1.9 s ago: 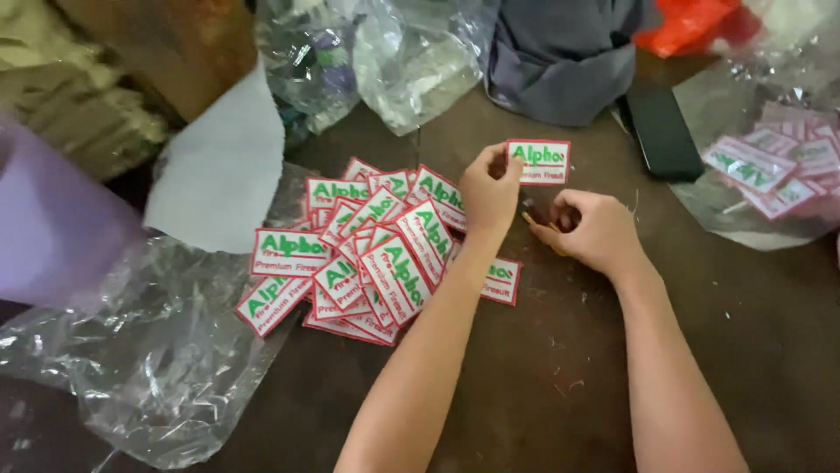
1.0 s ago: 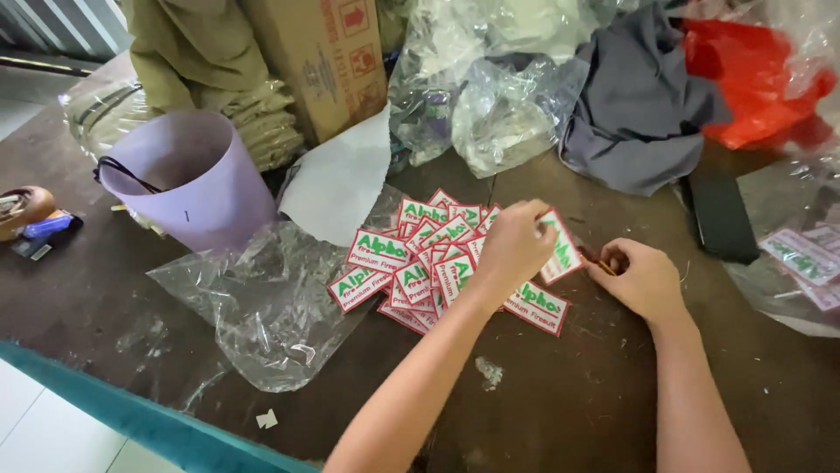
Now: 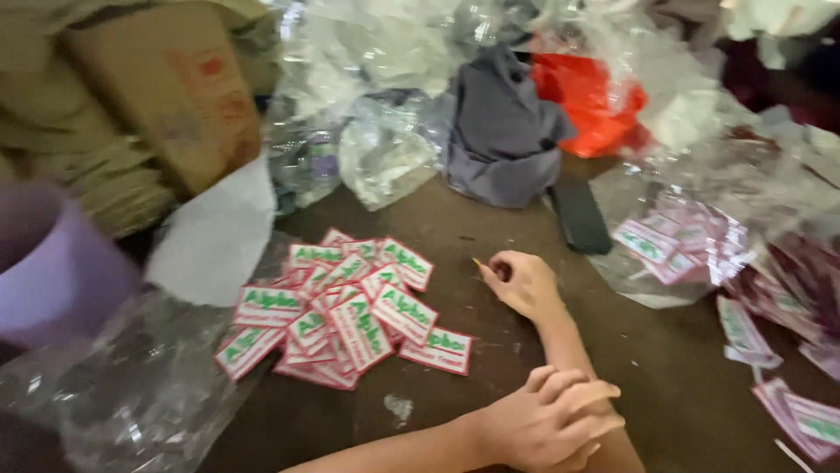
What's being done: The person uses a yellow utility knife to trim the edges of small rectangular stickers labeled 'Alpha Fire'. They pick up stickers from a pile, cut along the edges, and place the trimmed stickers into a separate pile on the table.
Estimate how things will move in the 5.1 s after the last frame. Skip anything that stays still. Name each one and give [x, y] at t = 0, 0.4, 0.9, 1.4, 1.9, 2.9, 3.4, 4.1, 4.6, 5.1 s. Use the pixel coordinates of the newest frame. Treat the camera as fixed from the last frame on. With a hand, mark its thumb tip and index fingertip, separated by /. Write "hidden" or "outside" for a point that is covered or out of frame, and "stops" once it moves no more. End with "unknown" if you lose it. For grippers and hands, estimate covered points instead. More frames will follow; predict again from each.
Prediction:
yellow-handled thread snips: [486, 267] [555, 222] [817, 316] [744, 294] [715, 281] [696, 262] [698, 266] [722, 266] [791, 318] [792, 314]
bunch of Alpha Fire patches: hidden hidden hidden hidden hidden hidden hidden [657, 253] [725, 327] [660, 362]
Alpha Fire patch with red border: hidden hidden hidden hidden hidden hidden hidden hidden [742, 345] [673, 386]
left hand: [596, 441]/[616, 424] [608, 429]/[621, 409] [606, 421]/[616, 409] [605, 420]/[612, 414] [609, 412]/[611, 411] [618, 412]/[620, 414] [614, 408]/[617, 412] [604, 408]/[614, 410] [601, 401]/[607, 404] [585, 393]/[599, 380]
right hand: [480, 267]/[492, 278] [567, 233]/[557, 247] [804, 317]/[788, 316] [725, 290]/[715, 289] [701, 277]/[702, 285] [672, 248]/[683, 276] [692, 285]/[690, 280] [688, 270]/[700, 273] [766, 342]/[789, 353] [772, 330]/[758, 339]

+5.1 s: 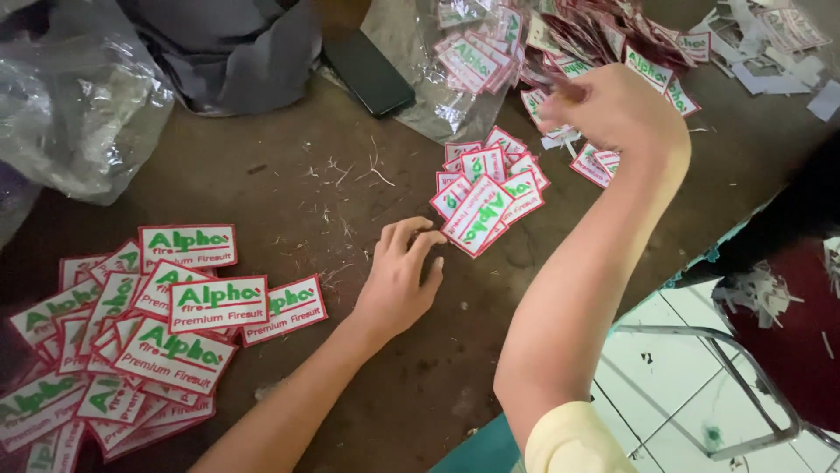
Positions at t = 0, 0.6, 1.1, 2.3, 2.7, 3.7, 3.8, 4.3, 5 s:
yellow-handled thread snips: [559, 84] [439, 134] [426, 115] [342, 188] [309, 210] [311, 215] [314, 218] [317, 211] [314, 209]
Alpha Fire patch with red border: [478, 214] [478, 214] [462, 256] [247, 255] [235, 251] [260, 249] [265, 252] [262, 259] [260, 248]
left hand: [437, 260]/[442, 243] [446, 265]/[445, 252] [451, 270]/[429, 247] [300, 230]/[294, 221] [301, 229]/[300, 216] [301, 232]/[298, 225] [281, 226]/[285, 227] [288, 228]/[301, 242] [272, 226]/[284, 221]
right hand: [549, 110]/[545, 124] [440, 142]/[447, 144] [432, 126]/[441, 134] [319, 206]/[339, 179] [306, 225]/[323, 201] [313, 230]/[330, 215] [314, 231]/[332, 215] [317, 224]/[334, 210] [320, 222]/[341, 213]

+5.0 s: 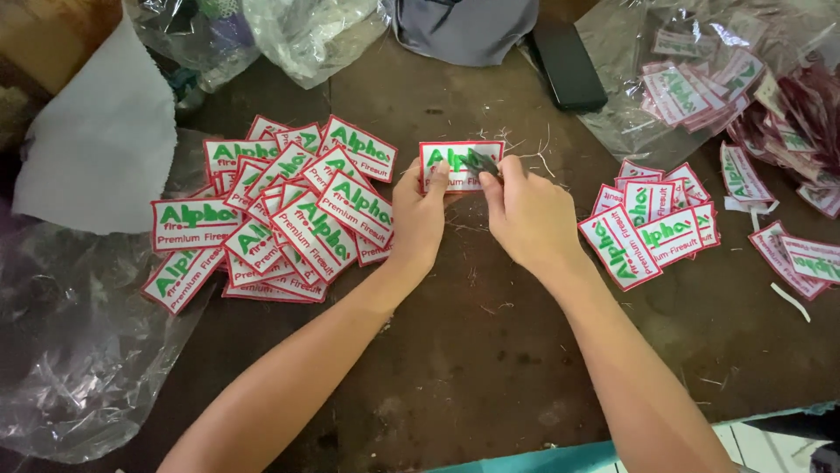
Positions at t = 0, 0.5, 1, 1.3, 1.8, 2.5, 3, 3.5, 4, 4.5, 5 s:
yellow-handled thread snips: [484, 164] [485, 166] [495, 167] [490, 171] [516, 143] [477, 167] [479, 168] [487, 164] [493, 173] [483, 172] [502, 164]
Alpha Fire patch with red border: [462, 167] [466, 171] [471, 186] [470, 191] [472, 176] [491, 155] [492, 153] [493, 159] [490, 154] [493, 154] [494, 160]
left hand: [447, 161]/[451, 164] [450, 165]/[455, 163] [462, 177]/[464, 175] [461, 177]/[465, 180] [447, 169]/[463, 177] [456, 160]/[466, 149] [455, 165]/[475, 160] [462, 169]/[481, 165] [448, 162]/[458, 158] [457, 169]/[473, 162] [452, 169]/[464, 155]
right hand: [486, 178]/[504, 179] [484, 177]/[501, 176] [487, 183]/[508, 172] [487, 184]/[504, 179] [504, 163]/[531, 160] [473, 188]/[498, 184] [469, 185]/[500, 174] [485, 176]/[505, 172] [486, 183]/[506, 184] [480, 185]/[503, 180] [491, 178]/[516, 171]

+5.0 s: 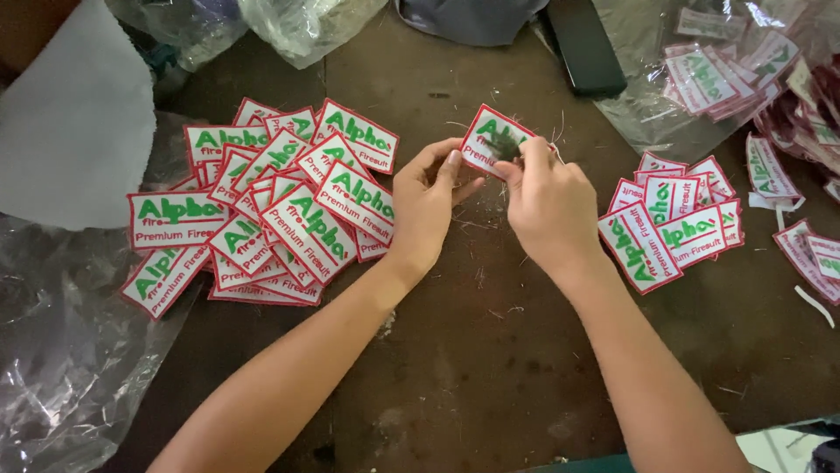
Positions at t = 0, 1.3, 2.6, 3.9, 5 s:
yellow-handled thread snips: [509, 150] [512, 149] [487, 152] [491, 160] [485, 153]
Alpha Fire patch with red border: [501, 146] [482, 144] [489, 145] [480, 141] [474, 135]
right hand: [497, 166]/[525, 158] [498, 166]/[526, 133] [484, 173]/[501, 156] [488, 176]/[506, 165] [482, 173]/[499, 162]

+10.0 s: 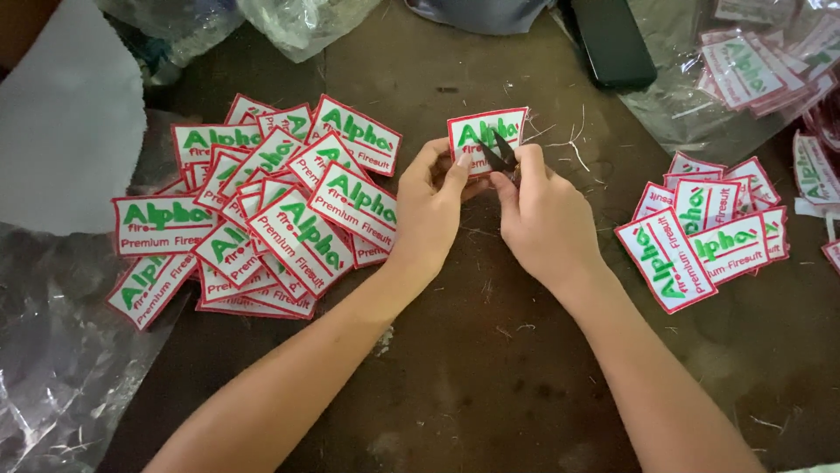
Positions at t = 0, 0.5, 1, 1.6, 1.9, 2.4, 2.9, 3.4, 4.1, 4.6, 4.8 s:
Alpha Fire patch with red border: [487, 139] [487, 139] [487, 139] [488, 139] [486, 131] [467, 129] [472, 121] stops
left hand: [469, 154]/[474, 140] [468, 155]/[473, 141] [466, 155]/[473, 141] [461, 155]/[468, 140] [454, 154]/[460, 137] [442, 150]/[449, 143] [447, 148]/[448, 139] [469, 154]/[455, 130] [470, 154]/[456, 132] [469, 151]/[458, 132] [455, 146]/[468, 143]

